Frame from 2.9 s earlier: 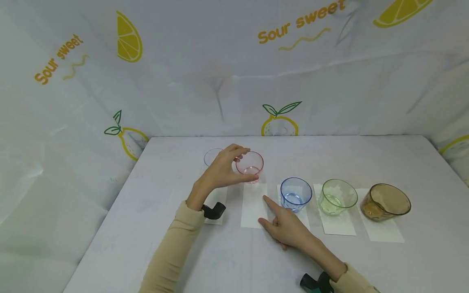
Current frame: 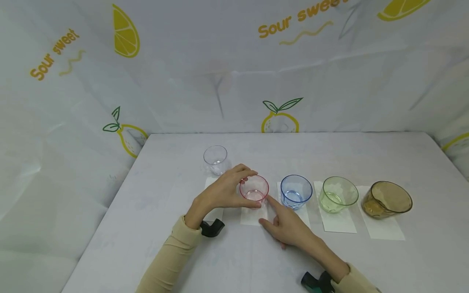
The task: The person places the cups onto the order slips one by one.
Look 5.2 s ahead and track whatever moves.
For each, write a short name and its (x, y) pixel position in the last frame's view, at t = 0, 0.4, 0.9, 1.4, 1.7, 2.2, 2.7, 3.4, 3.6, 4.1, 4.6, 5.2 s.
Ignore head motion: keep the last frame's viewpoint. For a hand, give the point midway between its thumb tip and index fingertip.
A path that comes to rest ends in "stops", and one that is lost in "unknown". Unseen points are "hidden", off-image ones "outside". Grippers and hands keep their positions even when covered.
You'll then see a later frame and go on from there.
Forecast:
clear colorless glass cup: (216, 160) (216, 160) (216, 160) (216, 160) (216, 160) (216, 160) (216, 161) (214, 160) (212, 163) (209, 171) (205, 179) (205, 185)
left hand: (263, 191) (256, 186) (237, 174) (226, 159) (224, 156) (227, 158) (225, 157) (222, 157) (222, 160) (217, 170) (214, 178) (214, 183)
right hand: (268, 210) (269, 219) (250, 226) (225, 213) (221, 205) (223, 203) stops

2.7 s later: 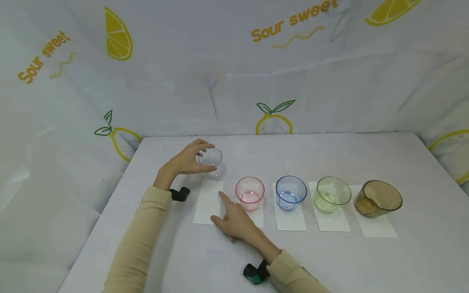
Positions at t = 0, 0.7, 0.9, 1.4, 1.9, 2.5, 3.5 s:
clear colorless glass cup: (211, 163) (209, 162) (207, 165) (204, 174) (201, 182) (201, 187) (205, 194)
left hand: (220, 159) (217, 159) (217, 162) (212, 172) (209, 180) (209, 186) (214, 191)

